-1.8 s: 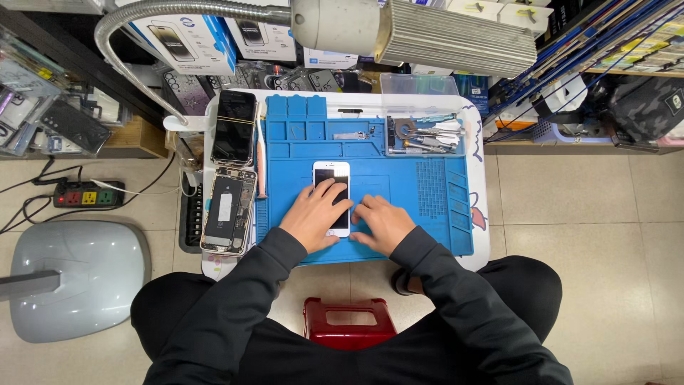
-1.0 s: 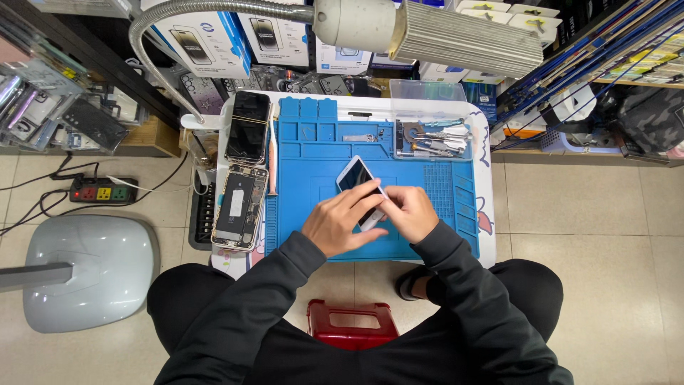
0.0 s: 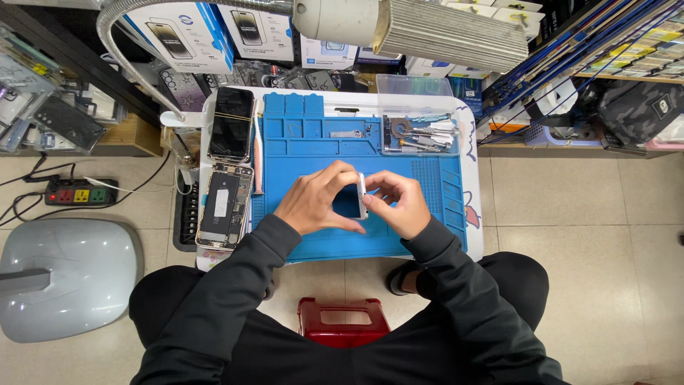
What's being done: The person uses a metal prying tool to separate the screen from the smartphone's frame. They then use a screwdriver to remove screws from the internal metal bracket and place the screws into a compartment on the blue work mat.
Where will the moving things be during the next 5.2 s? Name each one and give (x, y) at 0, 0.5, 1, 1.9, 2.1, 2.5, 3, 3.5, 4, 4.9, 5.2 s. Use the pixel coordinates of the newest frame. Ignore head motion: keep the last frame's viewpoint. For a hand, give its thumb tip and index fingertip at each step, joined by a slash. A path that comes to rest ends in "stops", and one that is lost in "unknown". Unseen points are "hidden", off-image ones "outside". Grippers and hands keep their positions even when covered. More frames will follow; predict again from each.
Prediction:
white smartphone: (354, 197) (345, 192) (342, 183) (345, 186) (344, 186) (344, 187) (344, 186) (358, 155) (346, 184) stops
left hand: (366, 230)/(361, 182) (359, 212)/(347, 173) (357, 202)/(339, 166) (359, 204)/(342, 170) (359, 204)/(342, 171) (359, 204)/(341, 171) (359, 204)/(339, 168) (377, 172)/(351, 135) (357, 201)/(344, 168) stops
right hand: (362, 196)/(360, 186) (372, 173)/(363, 174) (404, 135)/(402, 130) (418, 138)/(419, 134) (419, 138)/(421, 135) (424, 139)/(425, 136) (430, 139)/(431, 136) (454, 106)/(458, 102) (426, 142)/(429, 134) (413, 134)/(413, 131) (412, 132)/(411, 129)

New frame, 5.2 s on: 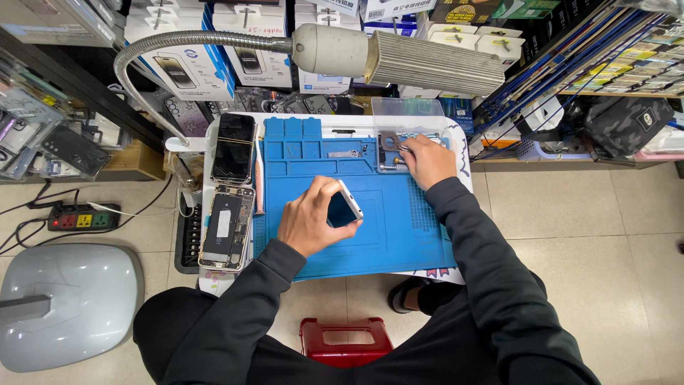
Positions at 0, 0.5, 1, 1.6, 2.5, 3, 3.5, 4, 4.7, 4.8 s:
right hand: (405, 152)/(404, 149) (390, 163)/(384, 160) (377, 161)/(394, 161) (388, 158)/(398, 157) (394, 161)/(405, 163) (408, 162)/(412, 165) (406, 163)/(408, 164) (411, 165)/(407, 163) (399, 168)/(413, 167) (398, 167)/(412, 167)

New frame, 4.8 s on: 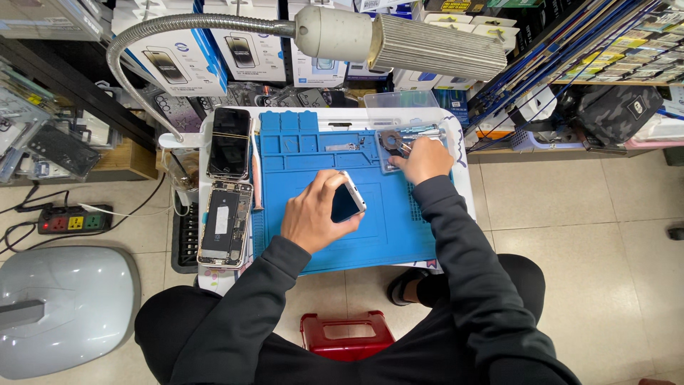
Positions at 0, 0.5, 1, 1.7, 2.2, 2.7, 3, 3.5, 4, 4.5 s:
bunch of dark metal hand tools: (404, 149) (397, 142) (411, 138) (400, 169) (415, 147) (402, 150) (394, 150) (405, 144) hidden hidden
right hand: (397, 159)/(411, 158) (391, 157)/(397, 162) (407, 148)/(412, 158) (402, 177)/(405, 180) (414, 155)/(421, 161) (401, 158)/(408, 164) (394, 157)/(399, 167) (408, 153)/(411, 151) (401, 150)/(397, 145) (393, 147)/(392, 137)

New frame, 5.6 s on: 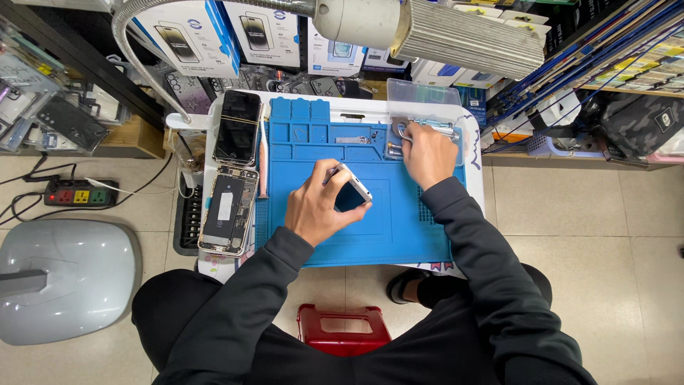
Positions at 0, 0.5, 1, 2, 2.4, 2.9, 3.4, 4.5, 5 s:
small metal prying tool: (405, 133) (408, 132) (372, 182) (363, 190) (365, 193) (365, 188) (364, 191) stops
left hand: (366, 204)/(350, 178) (363, 203)/(345, 178) (368, 204)/(348, 177) (367, 203)/(343, 179) (369, 203)/(343, 180) (367, 201)/(343, 179) (368, 204)/(344, 180) (364, 199)/(341, 180) (366, 198)/(330, 179)
right hand: (409, 143)/(410, 138) (406, 137)/(408, 134) (373, 180)/(361, 178) (369, 186)/(355, 182) (367, 191)/(357, 186) (368, 187)/(352, 181) (367, 192)/(353, 184) (371, 197)/(357, 188) (372, 196)/(358, 185)

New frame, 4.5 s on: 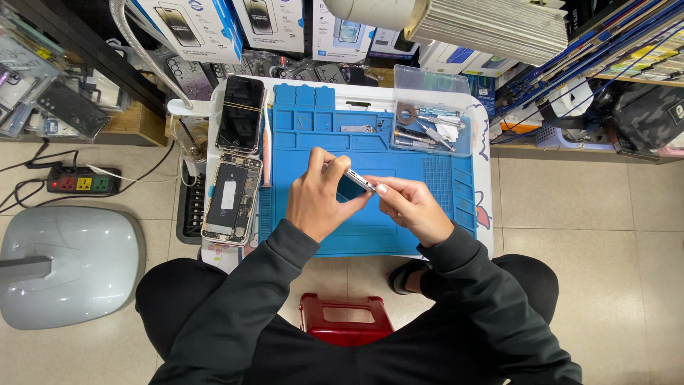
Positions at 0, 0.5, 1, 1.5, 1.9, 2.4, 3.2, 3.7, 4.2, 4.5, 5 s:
small metal prying tool: (374, 187) (373, 185) (370, 184) (370, 186) (369, 186) (372, 187) (372, 187) (423, 155) (439, 120) hidden hidden
left hand: (371, 190)/(347, 170) (372, 189)/(336, 169) (369, 183)/(332, 170) (369, 184)/(334, 171) (370, 185)/(334, 174) (374, 191)/(338, 175) (376, 195)/(343, 174) (376, 195)/(343, 169) (378, 203)/(353, 168) stops
right hand: (378, 188)/(363, 178) (378, 187)/(364, 175) (375, 183)/(365, 168) (372, 191)/(366, 176) (374, 189)/(362, 176) (375, 188)/(363, 177) (377, 186)/(363, 178) (427, 158)/(424, 157) (446, 120)/(439, 115) (448, 126)/(444, 120) (437, 123)/(432, 116)

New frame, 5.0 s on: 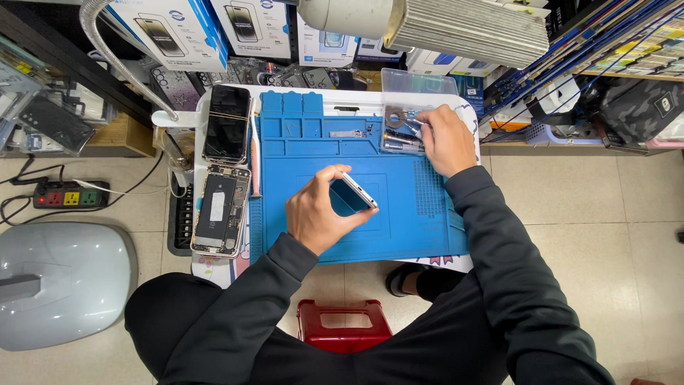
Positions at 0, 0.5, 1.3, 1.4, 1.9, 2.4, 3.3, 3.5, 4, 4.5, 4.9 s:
right hand: (425, 126)/(420, 119) (427, 138)/(428, 132) (421, 131)/(425, 118) (433, 121)/(433, 115) (430, 134)/(424, 123) (430, 137)/(424, 130) (443, 164)/(448, 164) (442, 166)/(448, 169) (462, 145)/(464, 146) (461, 146)/(463, 145) (402, 145)/(401, 144)

